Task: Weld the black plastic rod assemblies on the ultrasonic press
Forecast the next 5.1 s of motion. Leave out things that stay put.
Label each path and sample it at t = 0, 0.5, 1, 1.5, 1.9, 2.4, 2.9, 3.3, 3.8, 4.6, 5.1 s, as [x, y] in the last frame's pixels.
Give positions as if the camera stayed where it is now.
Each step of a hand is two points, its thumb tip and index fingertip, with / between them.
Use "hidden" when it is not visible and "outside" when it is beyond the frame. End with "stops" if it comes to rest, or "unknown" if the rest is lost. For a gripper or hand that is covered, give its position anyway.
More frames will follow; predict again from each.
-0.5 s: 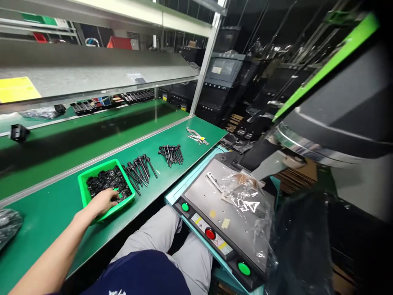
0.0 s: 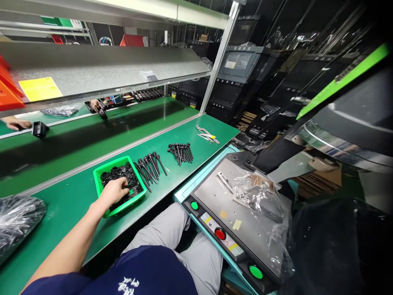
clear plastic film: [258, 195] [258, 195] [258, 195] [258, 195] [258, 195] [258, 195] [255, 186] [259, 183] [256, 183] [258, 190] [258, 190]
black plastic rod: hidden hidden [211, 219] [214, 219] [216, 220] [224, 246] [235, 206] [261, 188] [258, 185] stops
small black plastic cap: hidden [187, 194] [209, 207] [214, 206] [217, 210] [232, 221] hidden hidden hidden hidden hidden
left hand: [127, 189]/[127, 188] [188, 200]/[192, 192] [210, 208]/[213, 203] [214, 207]/[215, 203] [216, 213]/[218, 207] [231, 220]/[233, 211] [257, 180]/[247, 178] [263, 176]/[254, 173] [259, 173]/[250, 172] [235, 173]/[229, 169] [195, 201]/[193, 190]

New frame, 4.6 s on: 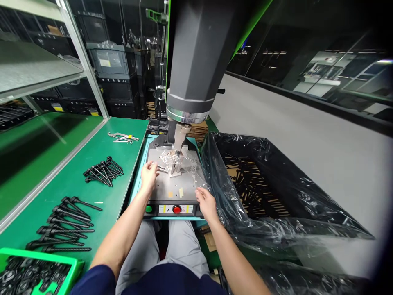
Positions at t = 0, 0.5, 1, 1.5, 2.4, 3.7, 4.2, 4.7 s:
black plastic rod: [176, 161] [176, 161] hidden hidden hidden [163, 199] [123, 199] [115, 168]
small black plastic cap: hidden hidden hidden hidden hidden [168, 192] [116, 191] [107, 163]
left hand: [158, 163]/[154, 162] [147, 209]/[140, 201] [147, 208]/[139, 200] [144, 197]/[138, 193] [169, 154]/[165, 157] [163, 209]/[163, 202] [132, 210]/[134, 210] [121, 234]/[121, 228]
right hand: [196, 192]/[196, 189] [203, 210]/[212, 203] [205, 210]/[212, 203] [207, 209]/[212, 203] [181, 163]/[182, 155] [163, 195]/[167, 189] [126, 207]/[126, 211] [114, 170]/[115, 173]

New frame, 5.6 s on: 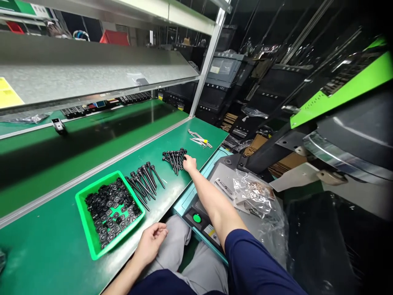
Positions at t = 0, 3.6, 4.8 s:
black plastic rod: hidden outside [232, 251]
small black plastic cap: hidden [215, 248] [231, 246]
left hand: [168, 230]/[168, 228] [221, 256]/[218, 243] [232, 246]/[229, 236]
right hand: [185, 159]/[185, 155] outside/[261, 292] [232, 254]/[228, 246]

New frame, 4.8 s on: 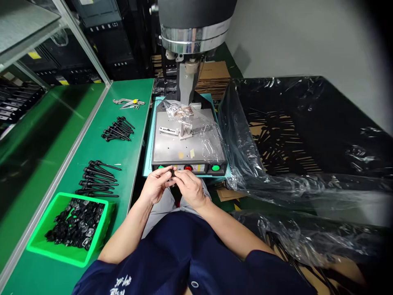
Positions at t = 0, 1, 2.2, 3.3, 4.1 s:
clear plastic film: [187, 118] [187, 118] [176, 115] [188, 121] [189, 120]
black plastic rod: [177, 175] [185, 150] [186, 115] [185, 120] [185, 120]
small black plastic cap: [172, 173] [183, 146] [184, 110] stops
left hand: [171, 173]/[172, 167] [169, 126]/[169, 131] [179, 109]/[175, 112] [180, 118]/[174, 121] [159, 145]/[155, 142]
right hand: [175, 177]/[171, 174] [182, 148]/[181, 145] [183, 112]/[184, 107] [205, 123]/[205, 120] [218, 159]/[222, 154]

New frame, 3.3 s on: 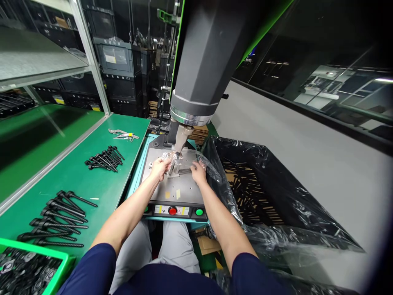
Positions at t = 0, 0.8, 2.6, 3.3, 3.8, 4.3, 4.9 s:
left hand: [172, 159]/[167, 161] [149, 181]/[144, 177] unknown
right hand: [192, 166]/[191, 163] [202, 203]/[205, 198] unknown

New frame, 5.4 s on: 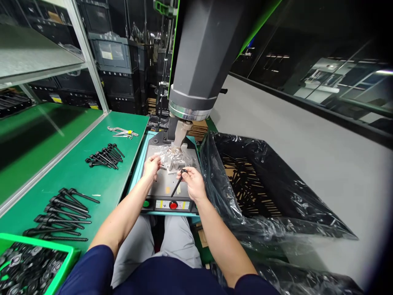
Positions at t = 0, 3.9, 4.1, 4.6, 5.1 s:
clear plastic film: [171, 158] [183, 155] stops
black plastic rod: hidden hidden [245, 172] [203, 194] [203, 200]
small black plastic cap: hidden [149, 248] [163, 222] [181, 195] [181, 199]
left hand: [161, 157]/[158, 158] [153, 251]/[151, 259] [165, 226]/[167, 220] [182, 201]/[181, 192] [179, 204]/[179, 195]
right hand: [181, 174]/[182, 171] [227, 185]/[231, 189] [242, 177]/[243, 179] [202, 194]/[203, 192] [201, 202]/[203, 199]

